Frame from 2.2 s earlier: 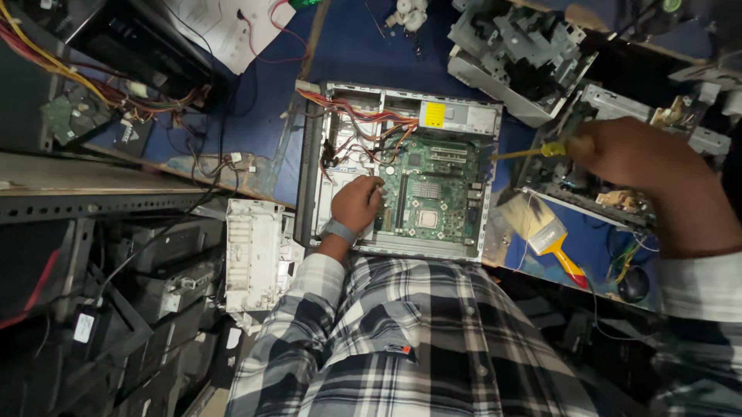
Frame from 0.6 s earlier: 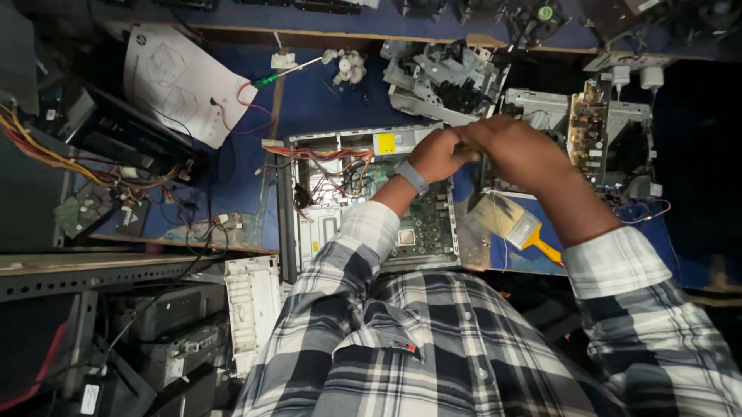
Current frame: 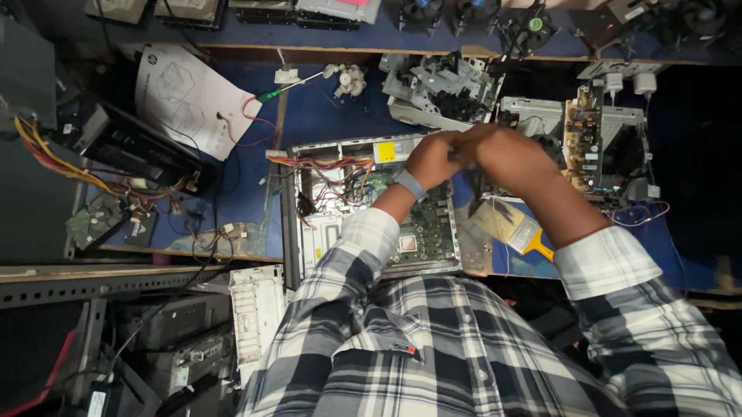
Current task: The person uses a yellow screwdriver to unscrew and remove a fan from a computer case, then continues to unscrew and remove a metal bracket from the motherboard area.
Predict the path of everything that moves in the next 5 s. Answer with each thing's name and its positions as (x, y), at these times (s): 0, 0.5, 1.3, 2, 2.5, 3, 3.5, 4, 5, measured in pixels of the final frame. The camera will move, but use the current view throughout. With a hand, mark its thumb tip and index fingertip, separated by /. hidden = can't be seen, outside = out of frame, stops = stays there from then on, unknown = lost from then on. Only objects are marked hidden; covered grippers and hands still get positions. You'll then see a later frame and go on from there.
yellow screwdriver: (459, 155) (459, 156) (454, 159) (450, 161) (417, 162) (343, 226) (312, 270) (319, 296) (375, 210)
left hand: (476, 163)/(474, 139) (465, 157)/(475, 139) (466, 158)/(467, 145) (459, 162)/(460, 149) (433, 168)/(428, 160) (374, 229)/(371, 223) (345, 269)/(339, 263) (351, 293)/(347, 286) (390, 224)/(386, 209)
right hand: (474, 163)/(455, 154) (473, 159)/(458, 149) (453, 152)/(475, 148) (459, 160)/(446, 140) (481, 202)/(486, 179) (451, 224)/(429, 231) (459, 279)/(463, 282) (471, 262)/(473, 262) (388, 238)/(379, 194)

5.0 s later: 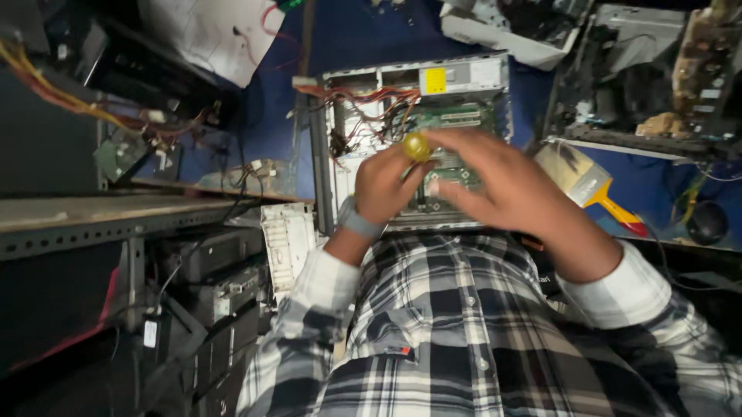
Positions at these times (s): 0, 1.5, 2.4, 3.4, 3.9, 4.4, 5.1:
yellow screwdriver: (417, 148) (533, 208) (531, 185) (460, 147) (462, 141) (435, 128) (431, 119)
black cable with yellow connector: hidden hidden (337, 142) (351, 145) (352, 140) (354, 138) (396, 170)
left hand: (435, 165)/(431, 147) (483, 110)/(480, 110) (310, 140)/(314, 140) (335, 149)/(335, 148) (336, 145)/(336, 145) (338, 142)/(337, 140) (406, 189)/(392, 155)
right hand: (436, 185)/(430, 132) (534, 215)/(545, 204) (531, 193)/(543, 181) (459, 154)/(462, 143) (459, 146)/(464, 136) (423, 138)/(423, 127) (400, 126)/(424, 131)

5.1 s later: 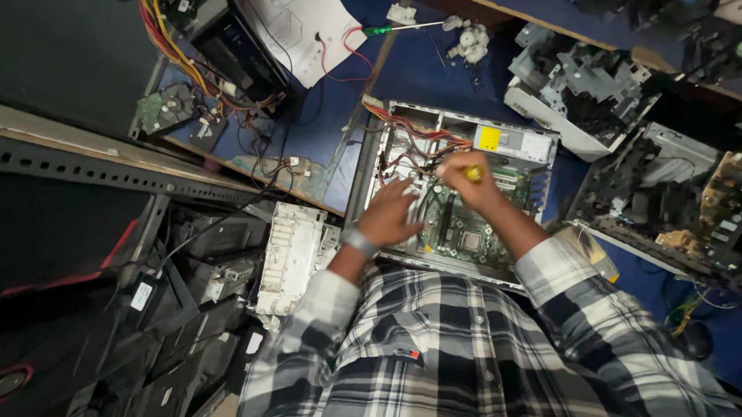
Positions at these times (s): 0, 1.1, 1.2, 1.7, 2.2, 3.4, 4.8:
yellow screwdriver: (470, 174) (445, 173) (443, 175) (441, 177) (438, 179) (424, 191) (347, 230)
black cable with yellow connector: (424, 203) (424, 203) (424, 203) (424, 203) (424, 203) (460, 198) (459, 202)
left hand: (424, 230)/(420, 194) (453, 178)/(449, 167) (450, 178)/(451, 167) (446, 176)/(451, 165) (440, 178)/(444, 169) (455, 207)/(451, 198) (390, 232)/(389, 226)
right hand: (440, 171)/(459, 182) (458, 172)/(463, 160) (466, 176)/(453, 160) (459, 175)/(453, 160) (461, 184)/(442, 169) (492, 215)/(480, 215) (484, 201)/(484, 197)

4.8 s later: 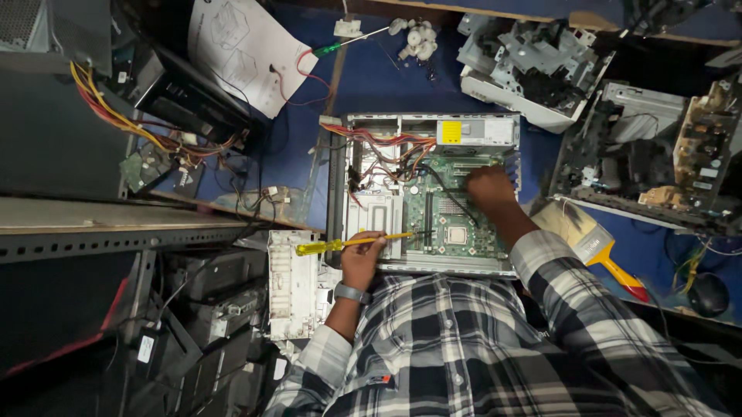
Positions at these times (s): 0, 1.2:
yellow screwdriver: (342, 243) (325, 243)
right hand: (473, 188)/(472, 185) (557, 266)/(556, 264)

